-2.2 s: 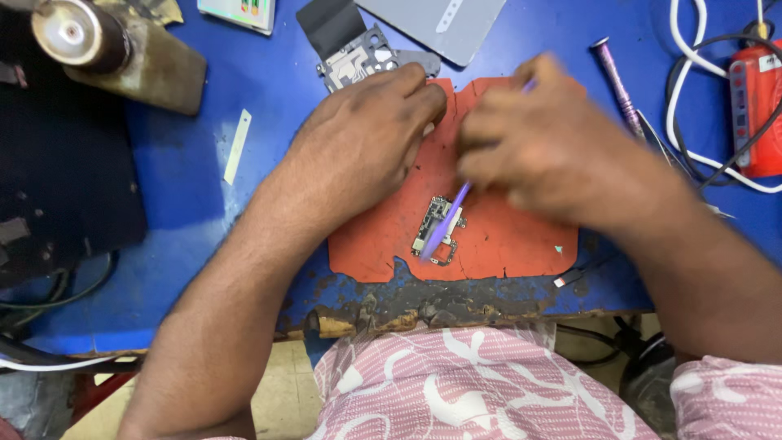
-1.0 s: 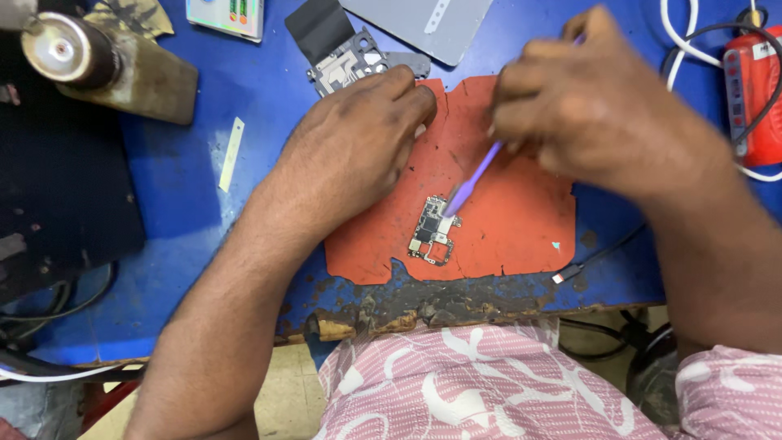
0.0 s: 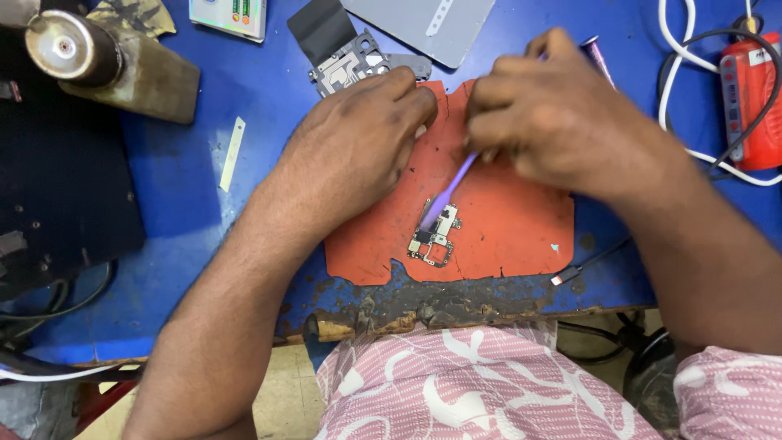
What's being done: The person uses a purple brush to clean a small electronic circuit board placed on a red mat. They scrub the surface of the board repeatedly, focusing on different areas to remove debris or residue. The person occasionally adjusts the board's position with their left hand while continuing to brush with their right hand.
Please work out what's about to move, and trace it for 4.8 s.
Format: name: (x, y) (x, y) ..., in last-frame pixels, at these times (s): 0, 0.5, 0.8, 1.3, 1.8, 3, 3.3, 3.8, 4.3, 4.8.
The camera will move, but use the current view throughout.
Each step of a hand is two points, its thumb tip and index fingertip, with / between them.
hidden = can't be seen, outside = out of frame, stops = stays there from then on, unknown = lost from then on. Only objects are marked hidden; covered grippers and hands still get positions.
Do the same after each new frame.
purple brush: (477, 153) (466, 162) (460, 165) (484, 137) (459, 174) (465, 173) (473, 164) (482, 153) (458, 171) (473, 148)
right hand: (501, 147)/(491, 152) (502, 160)/(473, 159) (502, 166)/(469, 160) (497, 135)/(479, 136) (494, 167)/(477, 171) (499, 183)/(464, 168) (498, 166)/(471, 164) (512, 159)/(476, 158) (495, 179)/(465, 166) (496, 145)/(476, 149)

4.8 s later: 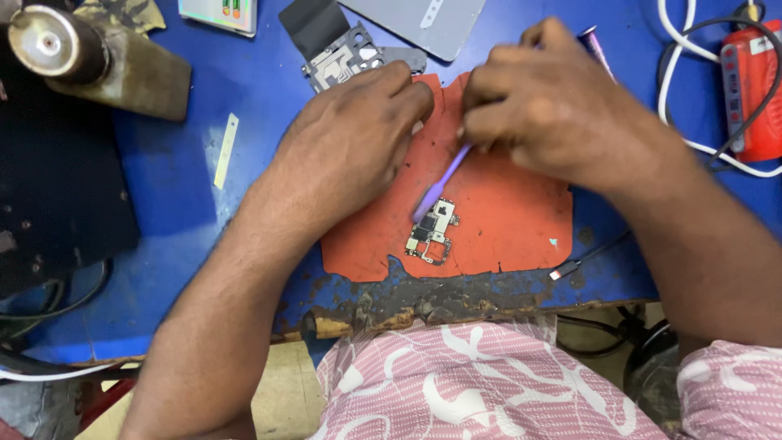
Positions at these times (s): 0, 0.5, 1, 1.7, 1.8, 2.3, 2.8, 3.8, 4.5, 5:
purple brush: (470, 142) (462, 158) (462, 161) (456, 173) (482, 139) (461, 175) (496, 127) (471, 144) (444, 178) (472, 141)
right hand: (494, 139)/(474, 143) (492, 163)/(465, 154) (497, 161)/(462, 155) (493, 170)/(470, 170) (508, 146)/(484, 144) (497, 180)/(471, 173) (523, 129)/(493, 128) (495, 143)/(471, 144) (467, 181)/(457, 177) (493, 131)/(475, 139)

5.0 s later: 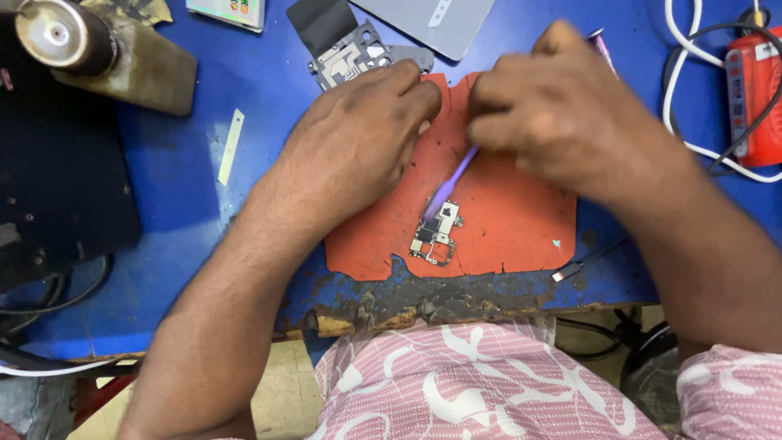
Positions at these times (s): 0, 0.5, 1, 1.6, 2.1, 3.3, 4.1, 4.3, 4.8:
purple brush: (478, 144) (497, 133) (488, 146) (505, 125) (472, 164) (492, 133) (488, 63) (442, 41) (328, 190)
left hand: (409, 134)/(414, 117) (409, 129)/(414, 118) (409, 121)/(420, 104) (404, 120)/(415, 106) (409, 122)/(418, 102) (410, 118)/(415, 100) (474, 104)/outside (462, 79)/(482, 55) (346, 168)/(320, 175)
right hand: (499, 134)/(481, 142) (514, 132)/(491, 136) (506, 154)/(485, 149) (523, 134)/(499, 125) (493, 167)/(486, 164) (515, 134)/(495, 137) (470, 110)/(464, 103) (452, 111)/(425, 74) (485, 57)/(464, 46)

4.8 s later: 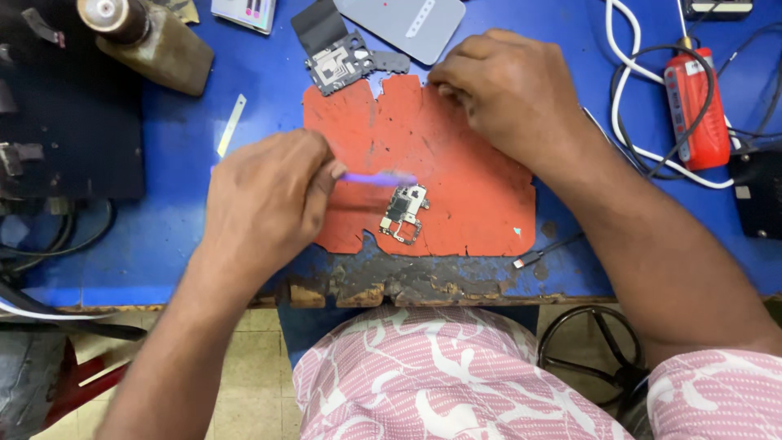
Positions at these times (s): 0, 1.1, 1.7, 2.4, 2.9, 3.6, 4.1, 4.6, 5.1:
purple brush: (328, 175) (374, 158) (344, 134) (349, 133) (344, 124) (347, 136) (344, 136) (352, 146) (346, 141)
left hand: (343, 158)/(322, 162) (411, 143)/(410, 126) (400, 126)/(374, 92) (395, 103)/(382, 97) (391, 91)/(386, 83) (389, 102)/(387, 94) (387, 101)/(379, 95) (396, 111)/(390, 105) (391, 106)/(387, 100)
right hand: (459, 89)/(443, 80) (456, 97)/(441, 90) (468, 93)/(447, 90) (471, 91)/(444, 89) (463, 89)/(442, 90) (457, 97)/(438, 94) stops

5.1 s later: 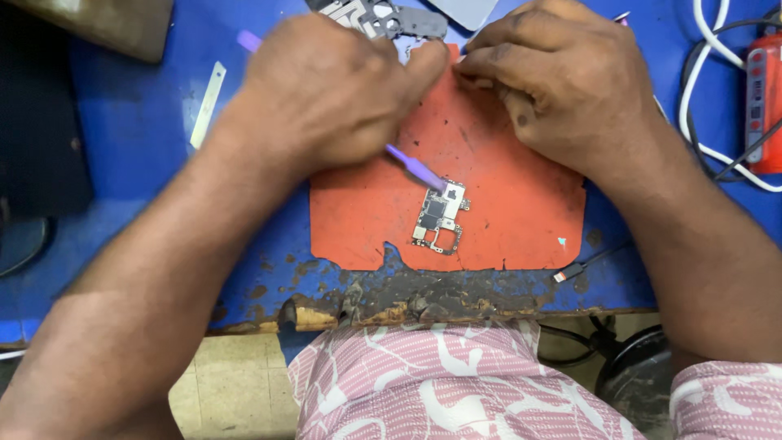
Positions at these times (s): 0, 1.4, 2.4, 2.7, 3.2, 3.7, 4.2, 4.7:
purple brush: (349, 120) (377, 158) (380, 164) (371, 162) (360, 155) (363, 154) (372, 158) (387, 166)
left hand: (411, 78)/(403, 67) (424, 146)/(430, 124) (426, 147)/(412, 133) (423, 150)/(415, 137) (415, 144)/(403, 132) (415, 145)/(405, 132) (421, 148)/(409, 131) (427, 145)/(415, 137)
right hand: (501, 78)/(474, 73) (515, 63)/(486, 59) (516, 60)/(485, 56) (516, 63)/(485, 59) (518, 67)/(485, 61) (517, 65)/(487, 61) (515, 60)/(488, 55) (510, 66)/(484, 52)

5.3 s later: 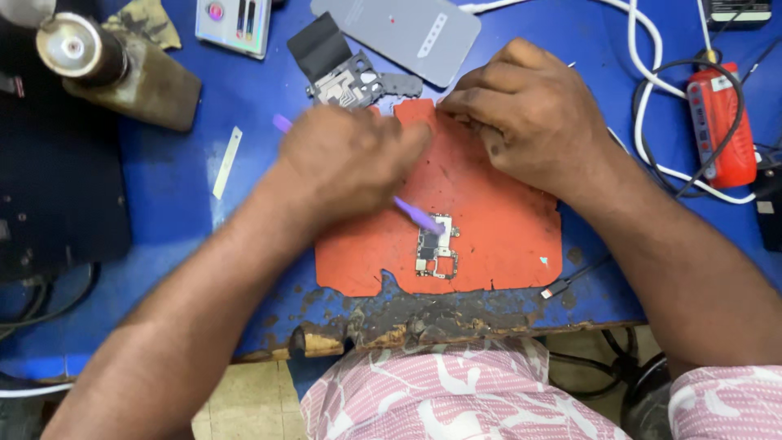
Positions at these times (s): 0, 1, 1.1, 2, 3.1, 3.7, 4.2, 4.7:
purple brush: (363, 180) (363, 186) (375, 193) (361, 182) (354, 173) (371, 187) (365, 183) (359, 175)
left hand: (403, 156)/(395, 148) (405, 160)/(394, 153) (413, 174)/(401, 167) (403, 154)/(392, 149) (392, 150)/(381, 144) (408, 170)/(401, 159) (408, 166)/(406, 150) (403, 148)/(388, 144)
right hand: (477, 114)/(450, 105) (470, 120)/(451, 113) (471, 113)/(452, 108) (475, 123)/(450, 114) (478, 140)/(458, 139) (462, 139)/(447, 130) stops

